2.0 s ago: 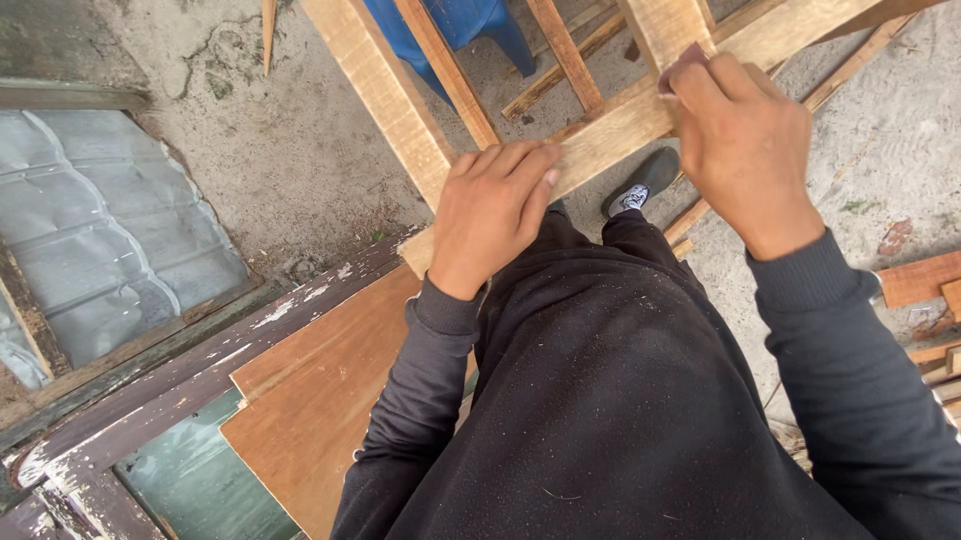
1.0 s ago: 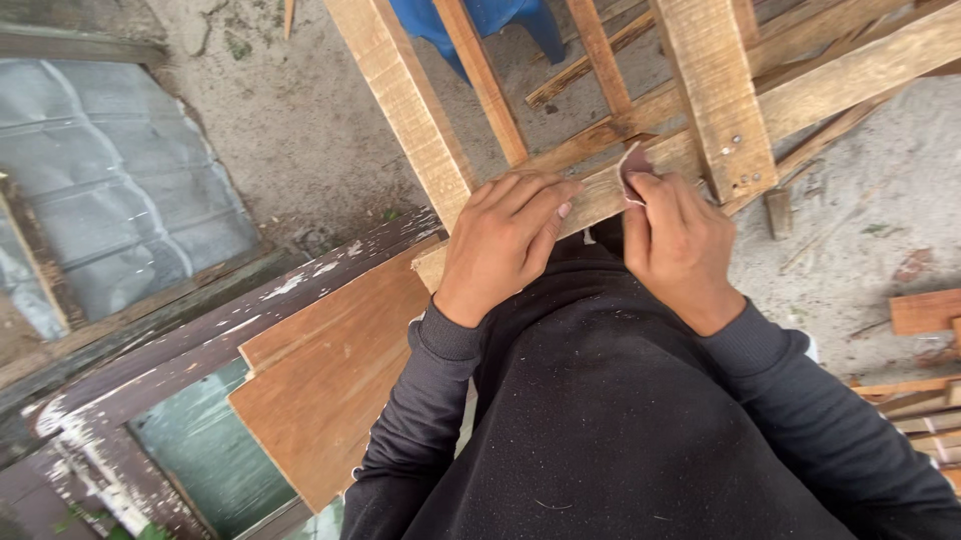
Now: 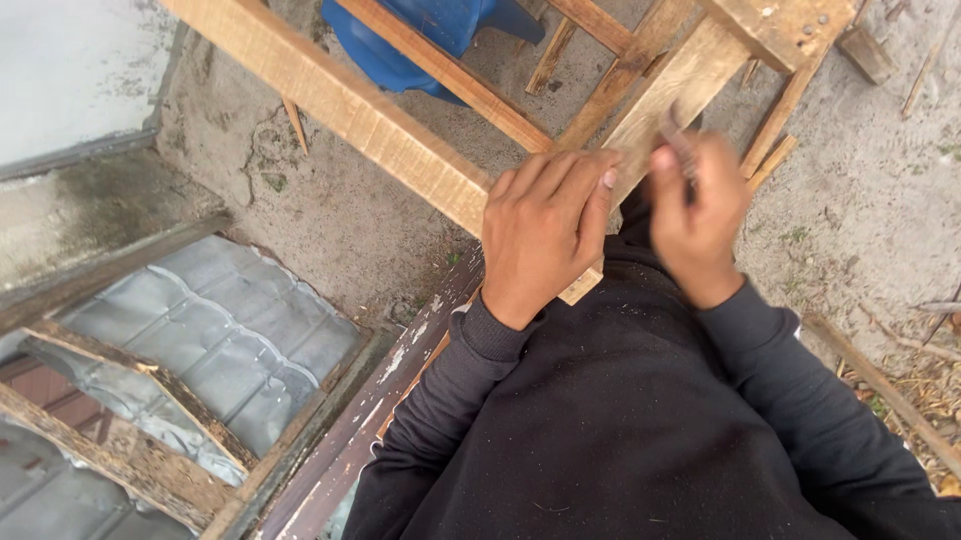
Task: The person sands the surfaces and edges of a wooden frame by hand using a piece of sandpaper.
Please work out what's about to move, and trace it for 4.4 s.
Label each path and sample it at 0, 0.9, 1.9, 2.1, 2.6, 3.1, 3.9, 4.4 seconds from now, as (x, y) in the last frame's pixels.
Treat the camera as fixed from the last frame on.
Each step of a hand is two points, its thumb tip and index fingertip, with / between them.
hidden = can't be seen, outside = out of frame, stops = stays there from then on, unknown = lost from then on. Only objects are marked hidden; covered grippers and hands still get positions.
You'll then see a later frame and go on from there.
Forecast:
piece of reddish-brown sandpaper: (677, 143) (685, 134) (683, 121) (677, 130) (656, 146) (683, 128) (661, 161) (675, 151)
left hand: (605, 177)/(615, 152) (607, 190)/(611, 162) (601, 187)/(603, 157) (598, 187)/(599, 158) (598, 197)/(601, 160) (607, 187)/(607, 154) stops
right hand: (660, 151)/(665, 151) (701, 113)/(667, 122) (684, 123)/(668, 135) (679, 130)/(656, 124) (666, 143)/(647, 125) (690, 133)/(661, 129) (660, 166)/(652, 147) (677, 153)/(663, 139)

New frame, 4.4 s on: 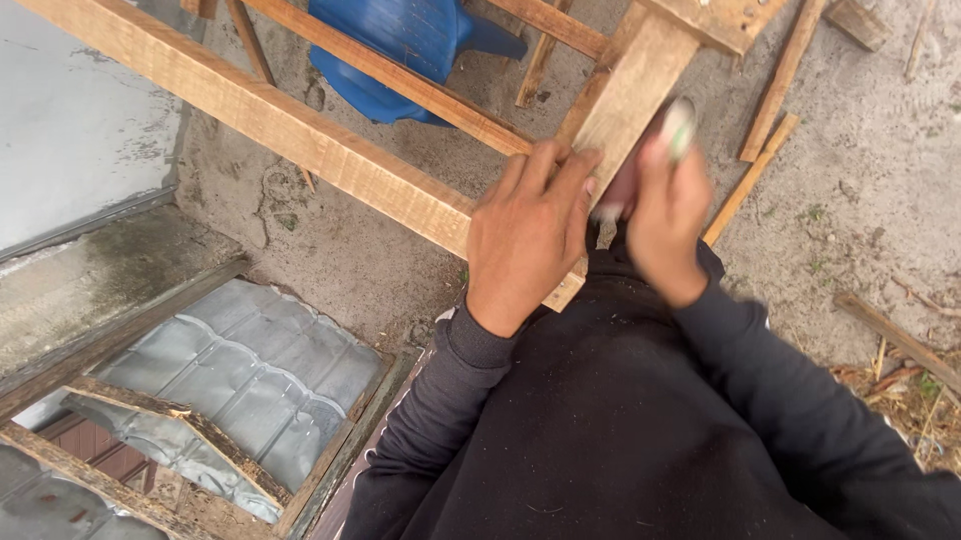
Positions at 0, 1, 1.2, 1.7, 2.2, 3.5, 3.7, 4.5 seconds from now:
piece of reddish-brown sandpaper: (655, 150) (700, 93) (635, 163) (635, 173) (644, 162) (665, 142) (643, 172) (652, 157)
right hand: (656, 152)/(643, 140) (682, 109)/(676, 104) (620, 182)/(613, 198) (621, 177)/(606, 200) (626, 171)/(617, 188) (643, 148)/(624, 173) (625, 181)/(610, 204) (631, 167)/(618, 191)

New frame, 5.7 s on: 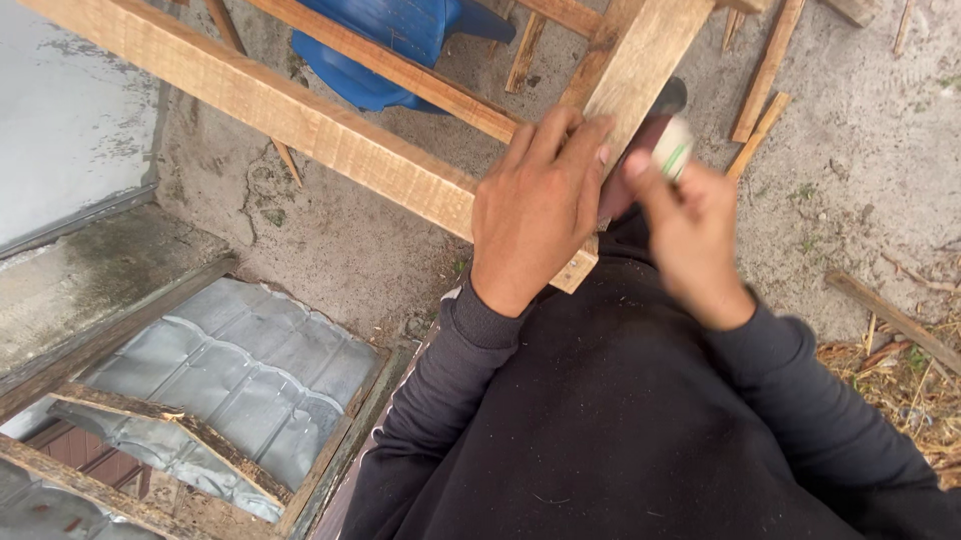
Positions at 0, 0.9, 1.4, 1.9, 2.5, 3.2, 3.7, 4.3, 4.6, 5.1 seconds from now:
piece of reddish-brown sandpaper: (653, 153) (672, 131) (708, 61) (687, 57) (699, 42) (637, 155) (648, 152) (658, 153) (678, 143) (690, 125)
left hand: (601, 157)/(606, 118) (609, 158)/(617, 119) (612, 150)/(618, 115) (596, 143)/(605, 109) (598, 135)/(606, 104) (599, 142)/(608, 107) (603, 132)/(606, 103) (602, 130)/(610, 99) (600, 134)/(612, 101) (600, 139)/(613, 97)
right hand: (633, 165)/(618, 186) (640, 144)/(620, 167) (699, 52)/(672, 66) (689, 56)/(680, 55) (696, 45)/(687, 51) (616, 168)/(613, 156) (621, 164)/(599, 180) (622, 166)/(614, 168) (629, 160)/(621, 160) (649, 129)/(643, 128)

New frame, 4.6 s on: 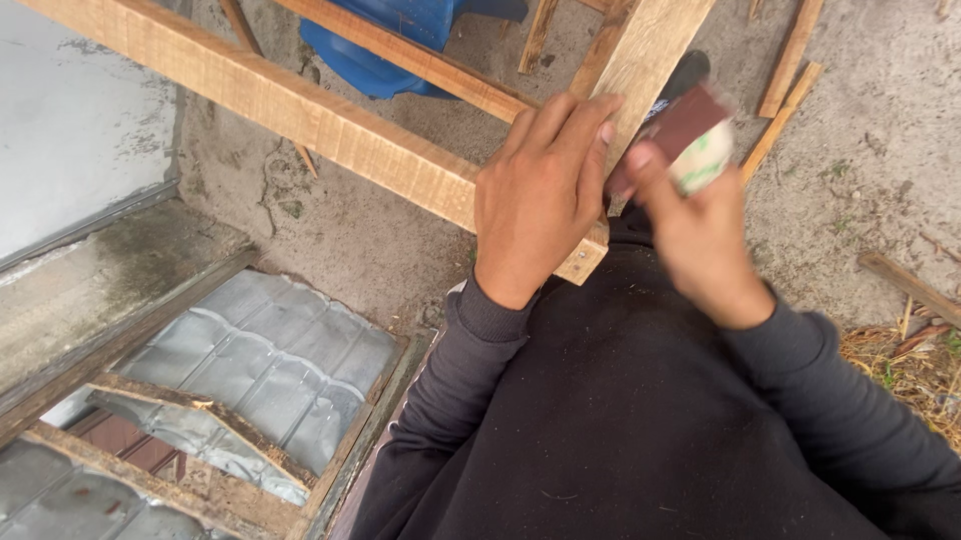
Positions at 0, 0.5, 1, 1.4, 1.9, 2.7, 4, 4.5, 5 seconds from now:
piece of reddish-brown sandpaper: (685, 137) (697, 117) (682, 142) (692, 112) (678, 115) (674, 115) (672, 121) (697, 67) (653, 115)
left hand: (604, 130)/(616, 95) (604, 135)/(617, 92) (628, 133)/(639, 97) (624, 134)/(627, 87) (630, 143)/(614, 90) (634, 137)/(614, 79) (628, 140)/(621, 93) (607, 124)/(595, 92) (574, 130)/(570, 104)
right hand: (635, 155)/(626, 156) (655, 123)/(648, 123) (657, 164)/(643, 166) (670, 134)/(658, 143) (656, 145)/(659, 159) (648, 149)/(657, 157) (653, 149)/(662, 160) (680, 81)/(661, 101) (641, 114)/(641, 138)

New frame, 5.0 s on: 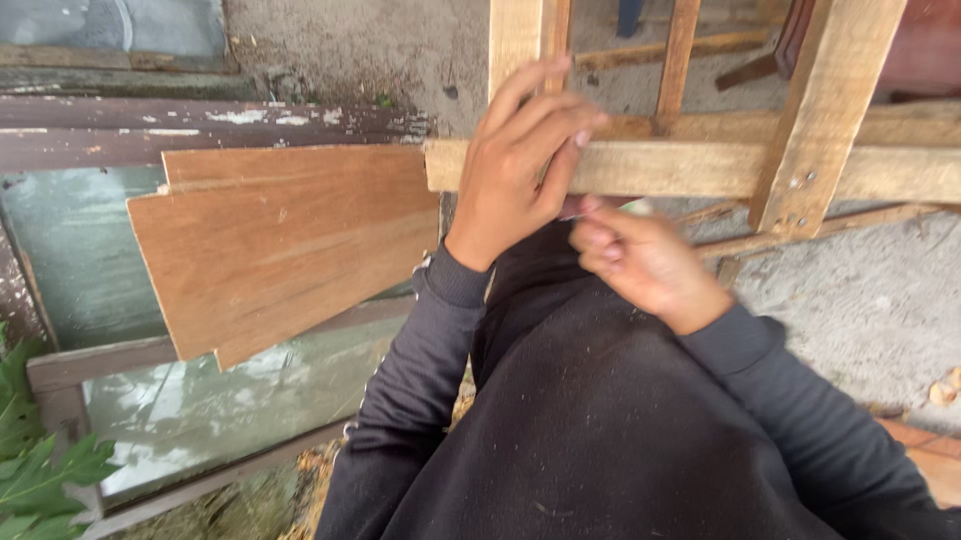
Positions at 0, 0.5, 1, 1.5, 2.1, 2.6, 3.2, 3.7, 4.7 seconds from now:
piece of reddish-brown sandpaper: (604, 206) (606, 213) (605, 212) (599, 200) (592, 190) (576, 197) (603, 194) (640, 195) (597, 200)
left hand: (571, 137)/(595, 118) (567, 144)/(586, 118) (561, 150)/(580, 125) (556, 168)/(561, 142) (535, 148)/(549, 134) (521, 139)/(540, 124) (516, 143)/(533, 128) (516, 139)/(531, 130) (498, 152)/(517, 137)
right hand: (600, 194)/(579, 207) (597, 205)/(582, 218) (597, 205)/(580, 219) (593, 192)/(583, 209) (606, 183)/(581, 198) (572, 192)/(560, 204) (585, 190)/(563, 191) (622, 189)/(596, 199) (583, 193)/(571, 204)

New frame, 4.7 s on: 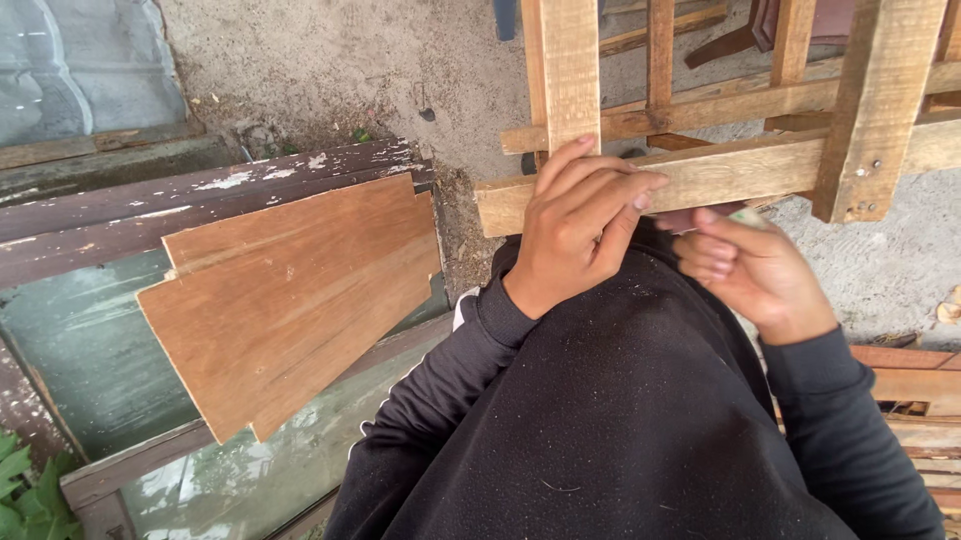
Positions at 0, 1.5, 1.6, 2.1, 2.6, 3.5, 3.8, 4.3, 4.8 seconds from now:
piece of reddish-brown sandpaper: (712, 216) (694, 211) (664, 214) (713, 212) (642, 213) (734, 210) (729, 216) (733, 212) (643, 218)
left hand: (641, 195)/(662, 178) (630, 184)/(652, 158) (624, 180)/(649, 156) (619, 183)/(638, 158) (601, 182)/(623, 158) (595, 183)/(619, 164) (597, 183)/(617, 165) (606, 181)/(624, 163) (609, 179)/(629, 159)
right hand: (694, 211)/(683, 224) (700, 206)/(669, 215) (674, 209)/(654, 218) (688, 211)/(666, 215) (630, 216)/(615, 225) (719, 198)/(703, 219) (718, 198)/(686, 197) (712, 193)/(668, 205) (644, 216)/(609, 224)

